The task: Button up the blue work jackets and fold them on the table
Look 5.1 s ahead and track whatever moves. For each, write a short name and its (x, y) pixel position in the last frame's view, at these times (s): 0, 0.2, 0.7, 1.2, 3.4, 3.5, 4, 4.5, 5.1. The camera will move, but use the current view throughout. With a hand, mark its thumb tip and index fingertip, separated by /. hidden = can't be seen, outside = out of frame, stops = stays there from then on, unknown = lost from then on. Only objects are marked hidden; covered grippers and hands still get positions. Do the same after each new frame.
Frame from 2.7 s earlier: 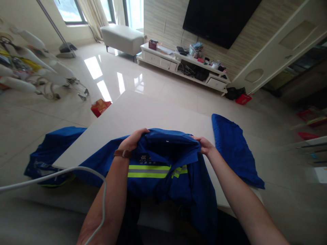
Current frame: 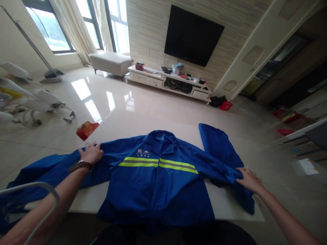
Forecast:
blue work jacket with yellow-grey chest band: (157, 177) (157, 176) (159, 173) (159, 175) (167, 181) (169, 182) (162, 179) (162, 177) (163, 175)
left hand: (107, 148)/(105, 142) (146, 136)/(146, 129) (150, 135)/(153, 129) (152, 140)/(156, 136) (153, 195)/(153, 181) (152, 193)/(153, 181) (134, 175)/(131, 171) (129, 184)/(127, 179) (132, 178)/(132, 171)
right hand: (234, 173)/(234, 168) (187, 147)/(187, 143) (175, 139)/(173, 136) (177, 145)/(171, 142) (278, 148)/(280, 141) (261, 142)/(265, 132) (181, 186)/(178, 173) (195, 179)/(195, 169) (191, 172)/(190, 163)

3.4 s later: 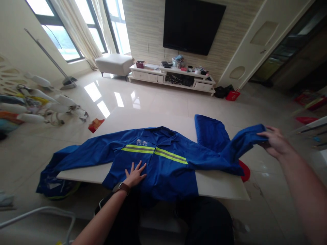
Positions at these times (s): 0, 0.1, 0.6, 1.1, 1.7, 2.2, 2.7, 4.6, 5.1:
blue work jacket with yellow-grey chest band: (154, 162) (155, 162) (151, 161) (154, 161) (156, 160) (154, 151) (154, 153) (156, 156) (155, 165)
left hand: (146, 174)/(147, 164) (145, 172)/(147, 164) (129, 157)/(128, 155) (127, 165)/(125, 162) (129, 161)/(130, 156) (135, 141)/(135, 138) (89, 137)/(90, 136) (112, 164)/(112, 163) unknown
right hand: (258, 131)/(262, 124) (238, 126)/(244, 117) (166, 166)/(165, 157) (183, 163)/(185, 155) (182, 158)/(182, 151) (178, 136)/(178, 132) (175, 159)/(174, 155) (196, 181)/(194, 176) (224, 177)/(217, 176)

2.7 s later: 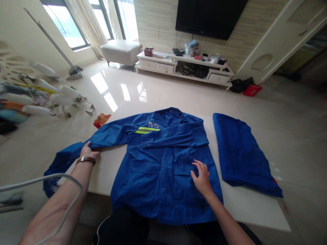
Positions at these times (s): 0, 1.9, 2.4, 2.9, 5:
blue work jacket with yellow-grey chest band: (166, 158) (173, 169) (173, 183) (173, 167) (243, 151)
left hand: (92, 138)/(94, 136) (120, 179)/(120, 175) unknown
right hand: (194, 170)/(192, 164) (226, 206)/(220, 196) (284, 220)/(269, 213) (207, 168)/(209, 158) (241, 175)/(236, 172)

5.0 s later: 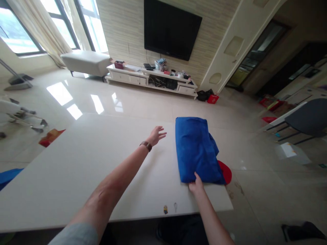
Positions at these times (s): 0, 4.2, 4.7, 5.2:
blue work jacket with double yellow stripes and white logo: (7, 177) (117, 147) (96, 155) (69, 202)

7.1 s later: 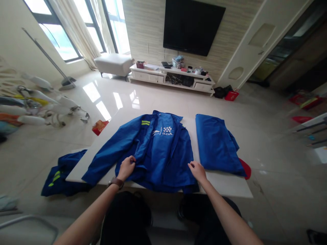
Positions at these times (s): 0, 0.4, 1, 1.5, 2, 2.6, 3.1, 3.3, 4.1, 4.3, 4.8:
blue work jacket with double yellow stripes and white logo: (157, 151) (154, 153) (159, 155) (158, 153) (159, 150) (160, 149) (162, 141) (162, 143) (163, 145) stops
left hand: (133, 164)/(136, 162) (124, 164)/(124, 159) (147, 158)/(148, 158) (149, 193)/(157, 175) (154, 184)/(159, 167) (157, 174)/(160, 159) (163, 165)/(164, 157) (162, 170)/(164, 165) (162, 152)/(155, 157) (163, 154)/(161, 156) (167, 162)/(166, 166)
right hand: (186, 166)/(187, 169) (184, 173)/(182, 174) (206, 170)/(203, 170) (173, 192)/(170, 181) (185, 167)/(181, 171) (175, 185)/(169, 174) (174, 163)/(171, 161) (174, 169)/(171, 166) (175, 153)/(177, 157) (176, 152)/(176, 155) (171, 161)/(166, 159)

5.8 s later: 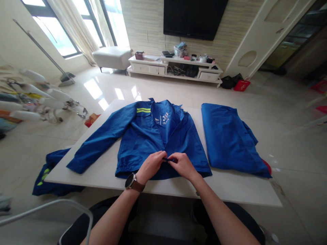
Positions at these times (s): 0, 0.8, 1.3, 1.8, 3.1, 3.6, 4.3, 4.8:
blue work jacket with double yellow stripes and white logo: (162, 139) (162, 139) (162, 139) (162, 164) (161, 168) (162, 166) (158, 162) (157, 163)
left hand: (163, 159)/(166, 161) (164, 161)/(166, 162) (163, 167)/(167, 166) (170, 229)/(173, 215) (163, 167)/(163, 163) (159, 157)/(157, 147) (154, 157)/(154, 148) (157, 158)/(157, 152)
right hand: (169, 162)/(166, 161) (170, 162)/(167, 161) (171, 168)/(167, 167) (175, 172)/(176, 172) (185, 149)/(186, 144) (170, 153)/(172, 146) unknown

